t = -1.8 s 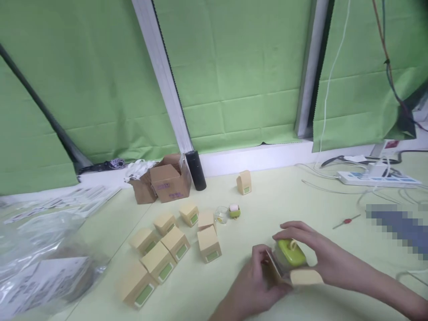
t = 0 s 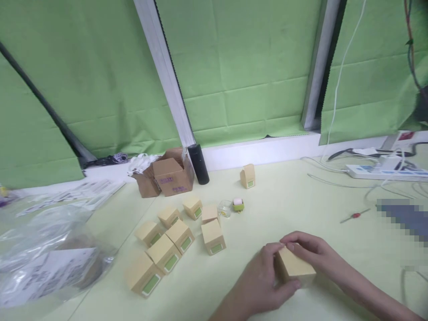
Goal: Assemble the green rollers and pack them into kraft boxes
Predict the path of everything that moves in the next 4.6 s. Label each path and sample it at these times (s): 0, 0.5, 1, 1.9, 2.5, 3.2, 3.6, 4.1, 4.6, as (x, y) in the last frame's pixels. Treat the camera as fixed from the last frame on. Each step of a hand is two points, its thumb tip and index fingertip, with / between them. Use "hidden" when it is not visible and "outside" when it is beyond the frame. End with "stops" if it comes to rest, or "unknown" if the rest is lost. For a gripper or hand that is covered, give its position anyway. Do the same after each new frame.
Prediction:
kraft box with green label: (295, 266) (246, 264) (204, 262) stops
kraft box with green label: (248, 177) (248, 177) (248, 177) (248, 177) (248, 177) (302, 206) (309, 233) (302, 246) (294, 236)
green roller: (238, 205) (238, 205) (263, 217) (277, 234) (278, 238) (331, 183) (318, 207) (300, 228) hidden
clear plastic roller cover: (225, 210) (225, 210) (225, 210) (271, 242) (272, 244) (322, 182) (310, 210) (296, 237) hidden
right hand: (288, 242)/(282, 247) (238, 216)/(231, 199) (265, 226)/(256, 226) (278, 242)/(267, 225) (280, 249)/(269, 233) (324, 186)/(326, 178) (317, 223)/(303, 199) (301, 241)/(286, 223) (298, 223)/(294, 230)

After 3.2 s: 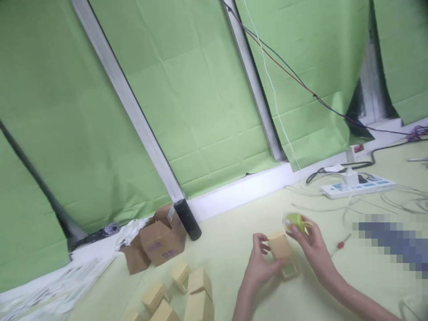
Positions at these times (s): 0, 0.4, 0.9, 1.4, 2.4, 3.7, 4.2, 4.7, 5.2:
kraft box with green label: (282, 253) (290, 290) (286, 311) (278, 297) (275, 296) (258, 285) (247, 260) (240, 243) (253, 231)
kraft box with green label: (181, 275) (181, 275) (181, 275) (181, 275) (181, 275) (181, 275) (179, 285) (228, 248) (241, 235)
kraft box with green label: (156, 295) (156, 295) (156, 295) (156, 295) (156, 295) (156, 295) (153, 304) (215, 252) (222, 248)
kraft box with green label: (134, 317) (134, 317) (134, 317) (134, 317) (134, 317) (134, 317) outside (205, 260) (219, 248)
green roller: (297, 223) (282, 258) (275, 288) hidden hidden hidden hidden hidden hidden
clear plastic roller cover: (288, 224) (276, 263) (273, 300) hidden hidden hidden hidden hidden hidden
left hand: (282, 264)/(268, 242) (294, 312)/(279, 285) (284, 319)/(269, 283) (280, 317)/(269, 287) (285, 320)/(264, 282) outside/(177, 318) (153, 309)/(151, 301) (219, 245)/(217, 240) (206, 253)/(193, 231)
right hand: (292, 227)/(296, 215) (289, 277)/(274, 248) (282, 304)/(269, 280) (279, 279)/(280, 288) (271, 279)/(268, 283) (258, 293)/(249, 274) (185, 274)/(183, 267) (226, 244)/(223, 237) (226, 264)/(208, 246)

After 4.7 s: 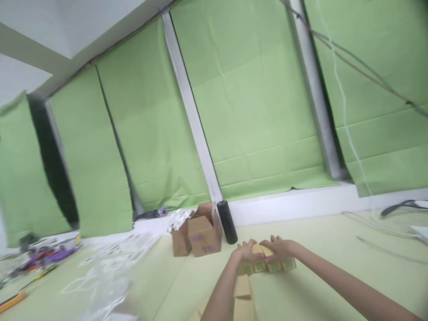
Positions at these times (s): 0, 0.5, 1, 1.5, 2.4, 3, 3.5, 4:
kraft box with green label: outside outside outside outside outside (317, 301) (362, 262) (379, 263)
kraft box with green label: (288, 259) (309, 251) (309, 251) (309, 251) (339, 257) (339, 266) (339, 266) (358, 266)
kraft box with green label: (274, 260) (294, 251) (294, 251) (294, 251) (320, 257) (319, 266) (319, 266) (335, 264)
kraft box with green label: (259, 259) (269, 258) (280, 255) (280, 255) (303, 257) (310, 266) stops
kraft box with green label: (245, 263) (267, 257) (267, 257) (267, 257) (288, 259) (294, 267) stops
kraft box with green label: (243, 287) (243, 287) hidden hidden (273, 261) (278, 269) stops
kraft box with green label: (244, 310) (244, 310) (246, 317) (243, 313) (260, 263) (264, 270) stops
kraft box with green label: (215, 315) (215, 315) (214, 317) (221, 309) (248, 266) (239, 273) (239, 273) (254, 270)
kraft box with green label: outside outside outside outside (235, 271) (223, 277) (227, 276) (240, 272)
kraft box with green label: hidden hidden hidden outside (221, 275) (213, 282) (217, 280) (226, 273)
left hand: (262, 254)/(258, 247) (255, 257)/(239, 231) outside/(204, 306) (219, 314)/(210, 298) (240, 263)/(240, 255) (224, 252)/(227, 249) (234, 260)/(229, 264) (273, 273)/(254, 244)
right hand: (269, 255)/(265, 247) (276, 276)/(255, 250) outside/(238, 294) outside/(244, 295) (333, 262)/(311, 246) outside (365, 271)/(344, 251) (339, 279)/(315, 241)

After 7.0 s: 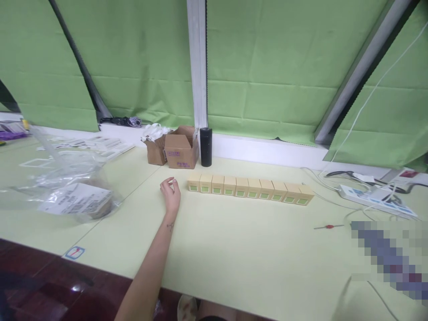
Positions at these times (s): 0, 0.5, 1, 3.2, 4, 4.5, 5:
kraft box with green label: (205, 183) (205, 183) (205, 183) (205, 183) (202, 184) (200, 185) (250, 206)
kraft box with green label: (193, 182) (191, 182) (192, 180) (263, 195) (180, 187) (174, 204) (187, 201)

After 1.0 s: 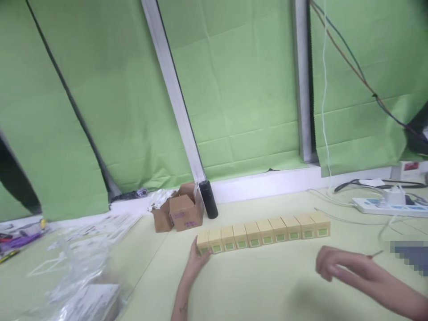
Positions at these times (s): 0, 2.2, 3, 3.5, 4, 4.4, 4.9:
kraft box with green label: (216, 241) (216, 241) (214, 244) (213, 246) (267, 261) (269, 269) (258, 267)
kraft box with green label: (204, 243) (265, 252) (192, 261) (190, 282) (198, 283) stops
left hand: (210, 249)/(200, 238) (253, 245)/(253, 243) (193, 247)/(192, 249) (199, 277)/(203, 277) (262, 276)/(247, 238) (268, 279)/(264, 257) (255, 276)/(254, 254)

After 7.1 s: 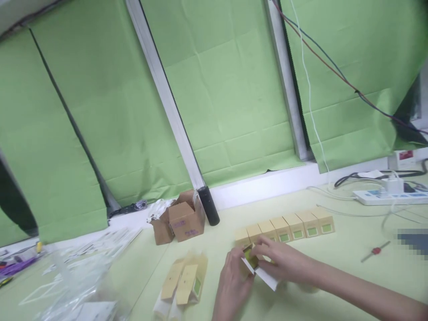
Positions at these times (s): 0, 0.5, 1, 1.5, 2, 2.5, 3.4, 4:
kraft box with green label: (242, 237) (242, 237) (242, 237) (238, 237) (235, 237) (225, 265) (205, 249) hidden
kraft box with green label: (253, 261) (212, 254) (205, 246) (190, 253) (179, 284) (179, 284) (179, 284) hidden
green roller with clear cover: (250, 255) (260, 281) stops
green roller with clear cover: hidden hidden hidden hidden hidden (225, 261) (242, 287) (242, 287)
left hand: (250, 273)/(250, 255) (215, 257)/(201, 252) (206, 247)/(208, 242) (191, 250)/(184, 248) (193, 258)/(181, 236) (223, 272)/(222, 253) (206, 241)/(209, 241) unknown
right hand: (261, 265)/(253, 264) (263, 266)/(258, 270) (219, 253)/(213, 255) (226, 253)/(217, 239) (235, 240)/(235, 228) (232, 263)/(230, 263) (219, 255)/(209, 256) (235, 247)/(223, 238)

